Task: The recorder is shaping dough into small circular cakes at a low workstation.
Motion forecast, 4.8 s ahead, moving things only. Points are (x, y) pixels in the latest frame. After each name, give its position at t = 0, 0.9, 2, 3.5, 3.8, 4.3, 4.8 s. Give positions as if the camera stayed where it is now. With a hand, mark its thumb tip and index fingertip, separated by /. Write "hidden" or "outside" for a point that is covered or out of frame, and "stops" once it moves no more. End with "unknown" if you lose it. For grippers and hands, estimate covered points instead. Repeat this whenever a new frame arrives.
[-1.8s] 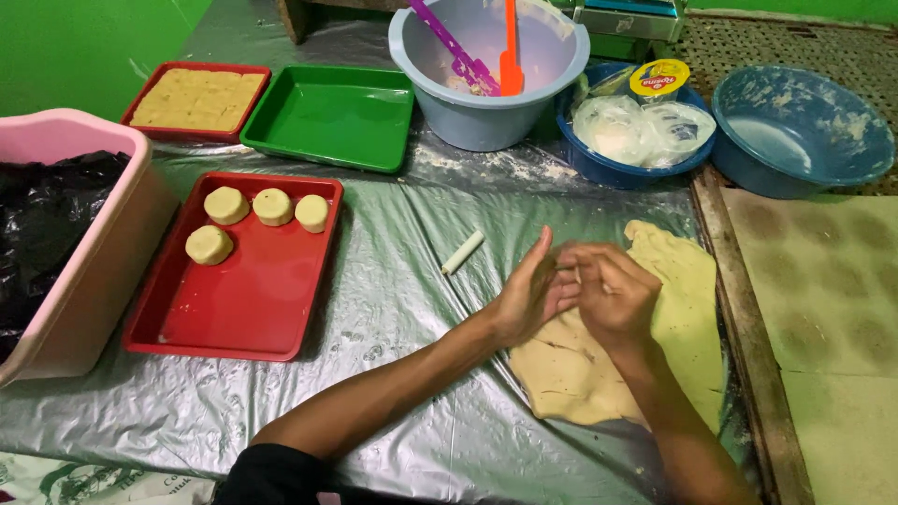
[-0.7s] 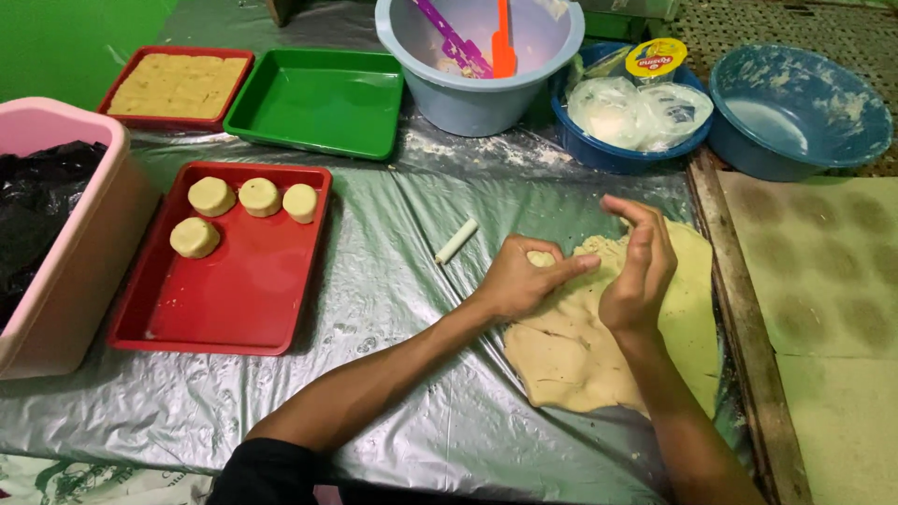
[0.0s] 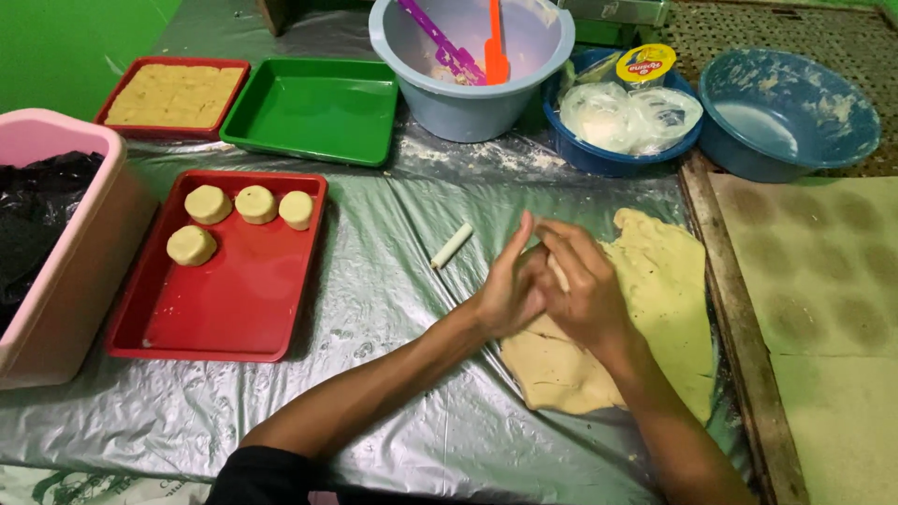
small round dough cake: (556, 272) (547, 267) hidden (546, 264) (541, 258) (535, 264) (518, 250)
left hand: (524, 218)/(579, 239) (582, 265)/(588, 257) (526, 212)/(573, 228) (559, 230)/(575, 236) (577, 259)/(573, 257) (580, 282)/(553, 287) (544, 247)/(543, 269)
right hand: (533, 259)/(537, 230) (574, 254)/(572, 189) (543, 239)/(549, 264) (553, 249)/(554, 215) (612, 228)/(581, 221) (601, 235)/(572, 240) (546, 253)/(549, 234)

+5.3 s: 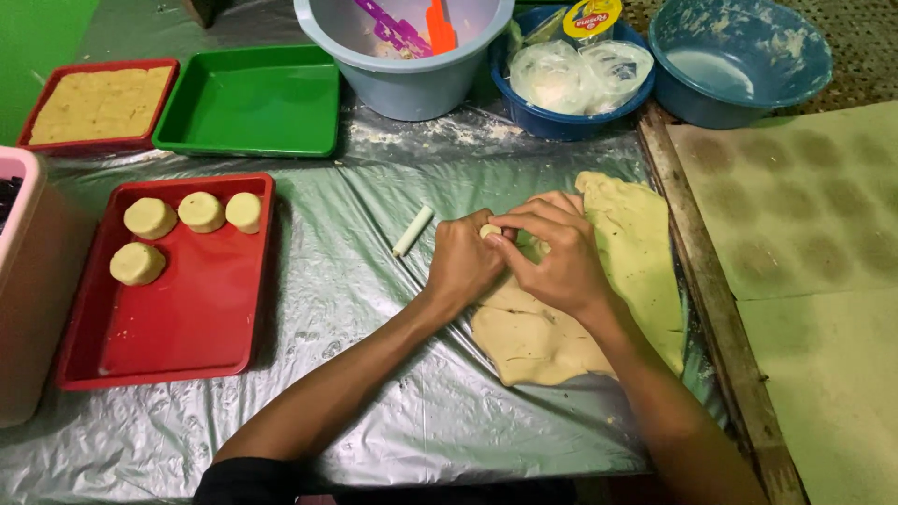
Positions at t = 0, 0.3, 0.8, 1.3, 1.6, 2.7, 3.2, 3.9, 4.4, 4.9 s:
small round dough cake: (490, 234) (499, 237) (488, 232) (499, 252) (498, 254) (479, 270) (490, 262) (516, 267) (475, 258) (525, 262)
left hand: (510, 238)/(498, 246) (509, 236)/(503, 244) (521, 234)/(498, 250) (502, 226)/(511, 250) (503, 231)/(514, 253) (459, 189)/(506, 176) (483, 220)/(460, 144) (546, 323)/(512, 182) (468, 234)/(443, 150) (552, 310)/(517, 193)
right hand: (493, 234)/(491, 224) (502, 231)/(501, 225) (537, 204)/(532, 193) (554, 252)/(547, 242) (552, 241)/(546, 233) (461, 277)/(462, 199) (525, 267)/(511, 202) (580, 213)/(520, 163) (493, 241)/(463, 206) (542, 202)/(518, 187)

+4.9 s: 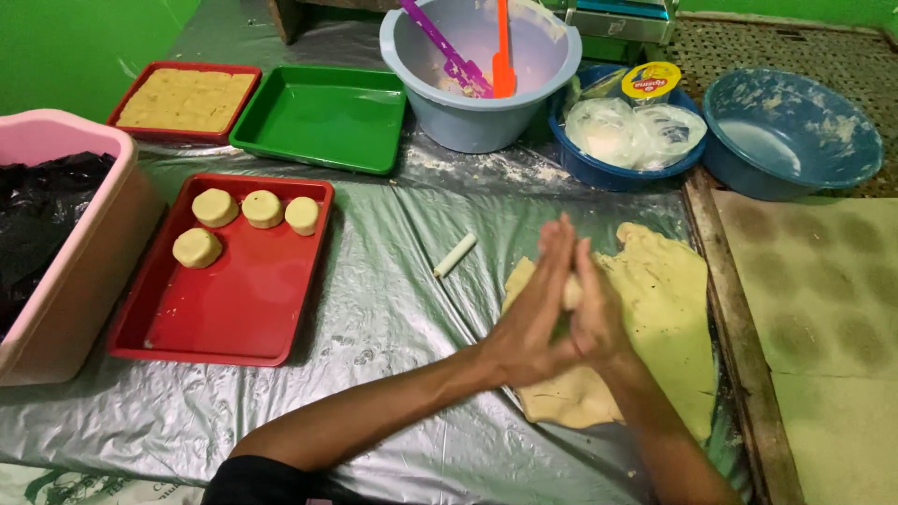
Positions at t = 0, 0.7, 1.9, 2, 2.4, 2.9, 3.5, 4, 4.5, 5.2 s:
small round dough cake: (571, 292) (561, 269) (478, 276) (446, 278) (500, 277) (478, 262) (462, 250) (459, 254) (468, 260) (479, 261)
left hand: (602, 341)/(573, 225) (589, 281)/(562, 267) (450, 251)/(458, 179) (422, 233)/(430, 168) (501, 315)/(495, 208) (477, 240)/(487, 251) (464, 211)/(476, 253) (473, 237)/(473, 266) (495, 249)/(485, 273) (479, 252)/(484, 270)
right hand: (593, 236)/(567, 218) (621, 234)/(578, 185) (492, 225)/(476, 185) (456, 252)/(446, 215) (513, 234)/(501, 183) (487, 225)/(473, 180) (450, 271)/(453, 227) (458, 279)/(449, 226) (453, 283)/(447, 229) (461, 270)/(456, 240)

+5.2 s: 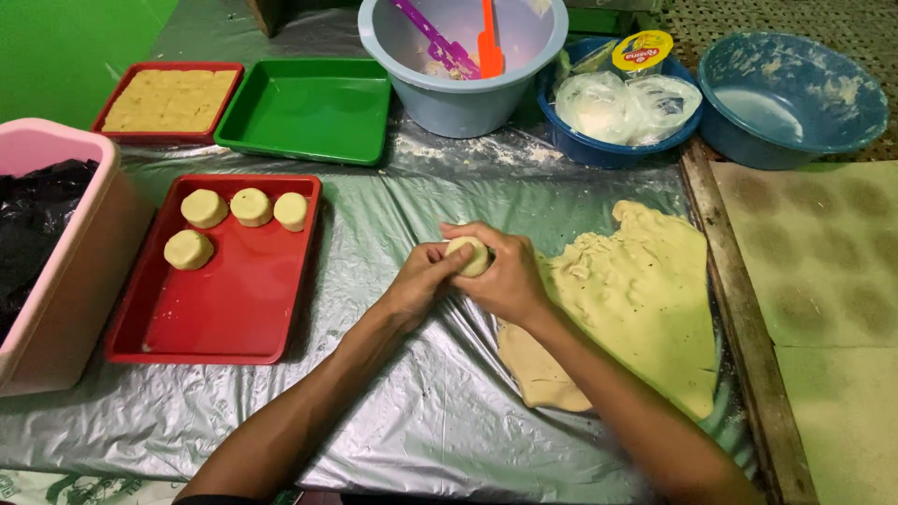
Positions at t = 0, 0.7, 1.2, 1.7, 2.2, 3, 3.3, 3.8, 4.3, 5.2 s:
left hand: (468, 246)/(475, 263) (486, 264)/(479, 271) (480, 251)/(474, 263) (487, 271)/(480, 270) (462, 235)/(481, 256) (478, 255)/(477, 261) (486, 270)/(478, 269) (487, 266)/(482, 268) (486, 266)/(482, 274) (484, 258)/(480, 267)
right hand: (448, 266)/(442, 235) (443, 266)/(445, 240) (445, 282)/(433, 235) (440, 273)/(447, 250) (440, 279)/(446, 249) (446, 291)/(429, 228) (448, 290)/(432, 225) (447, 288)/(436, 247) (441, 287)/(436, 243) (449, 279)/(439, 242)

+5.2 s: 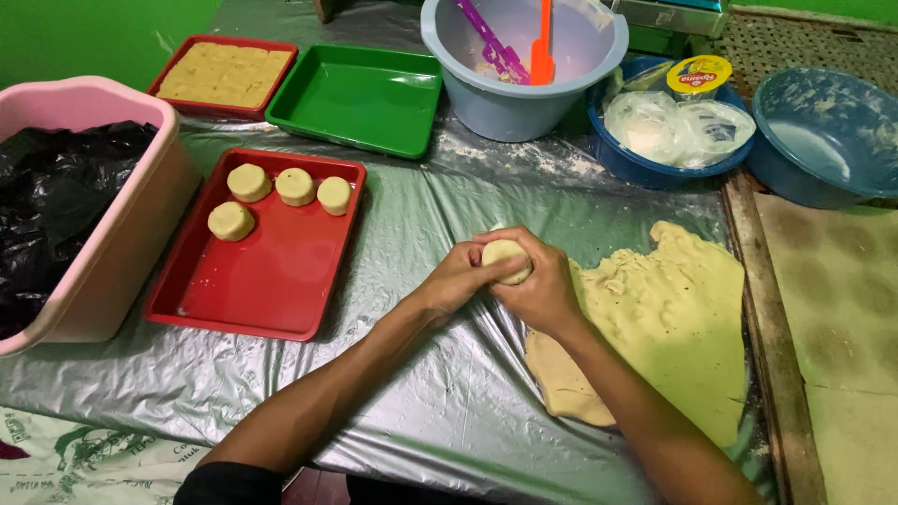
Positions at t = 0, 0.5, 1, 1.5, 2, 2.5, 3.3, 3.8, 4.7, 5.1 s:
small round dough cake: (505, 261) (502, 259) (515, 265) (509, 260) (511, 252) (500, 247) (486, 254) stops
left hand: (523, 261)/(516, 270) (521, 262)/(514, 270) (521, 268)/(519, 275) (512, 249)/(501, 215) (524, 279)/(508, 210) (524, 272)/(514, 223) (529, 277)/(514, 255) (521, 280)/(514, 261) (517, 286)/(512, 266) (524, 281)/(514, 258)
right hand: (485, 277)/(480, 240) (479, 281)/(480, 239) (483, 274)/(486, 250) (481, 280)/(485, 227) (479, 275)/(490, 230) (490, 269)/(493, 224) (502, 268)/(484, 230) (494, 272)/(474, 234) (500, 276)/(469, 237) (508, 273)/(478, 228)

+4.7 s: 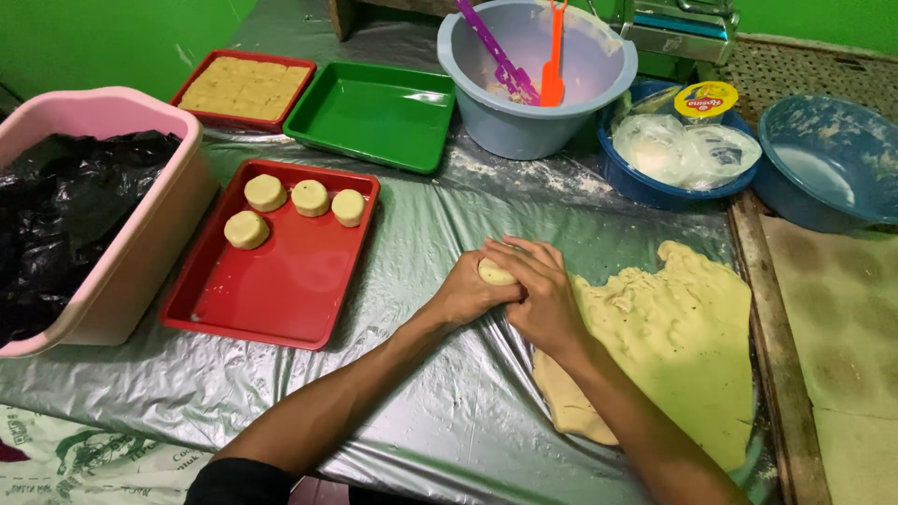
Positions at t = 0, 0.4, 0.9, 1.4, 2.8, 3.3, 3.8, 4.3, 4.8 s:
small round dough cake: (497, 271) (497, 268) (492, 262) (505, 264) (320, 220) (287, 229) stops
left hand: (524, 298)/(519, 278) (532, 293)/(522, 270) (530, 284)/(520, 256) (528, 266)/(518, 236) (524, 317)/(522, 311) (537, 322)/(551, 289) (540, 318)/(540, 312) (522, 310)/(533, 291) (569, 308)/(577, 305)
right hand: (508, 287)/(479, 249) (516, 285)/(488, 240) (496, 300)/(502, 225) (499, 281)/(509, 248) (317, 233)/(290, 200) (275, 243)/(266, 218) (314, 229)/(296, 201) (572, 257)/(558, 242) (670, 253)/(668, 237)

